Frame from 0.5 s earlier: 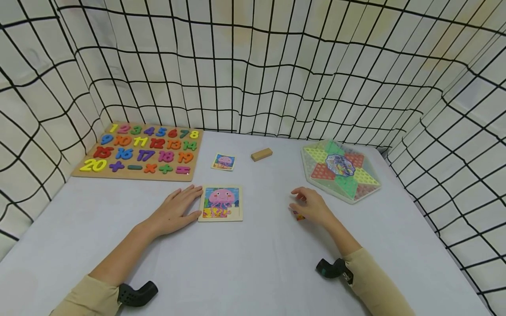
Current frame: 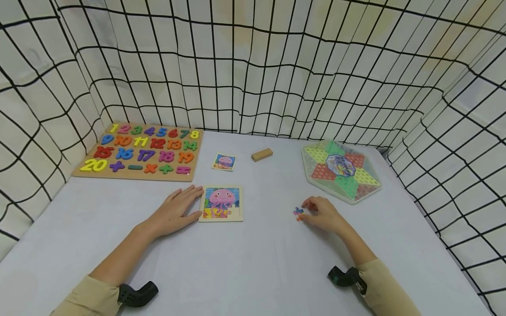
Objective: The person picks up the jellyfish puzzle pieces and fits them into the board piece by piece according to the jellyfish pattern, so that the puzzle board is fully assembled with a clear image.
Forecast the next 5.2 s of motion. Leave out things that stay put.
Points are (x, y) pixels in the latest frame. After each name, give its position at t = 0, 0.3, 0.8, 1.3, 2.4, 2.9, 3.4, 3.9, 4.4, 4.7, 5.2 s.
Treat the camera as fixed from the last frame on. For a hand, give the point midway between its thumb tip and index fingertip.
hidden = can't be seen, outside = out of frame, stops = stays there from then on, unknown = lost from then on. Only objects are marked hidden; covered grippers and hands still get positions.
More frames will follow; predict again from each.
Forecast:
purple and yellow jigsaw piece: (300, 214) (301, 214) (302, 214) (296, 212) (267, 205) (250, 205) (236, 209) (233, 211) (233, 211) (232, 211) hidden
right hand: (291, 212) (290, 215) (292, 215) (290, 210) (261, 202) (245, 202) (231, 205) (229, 207) stops

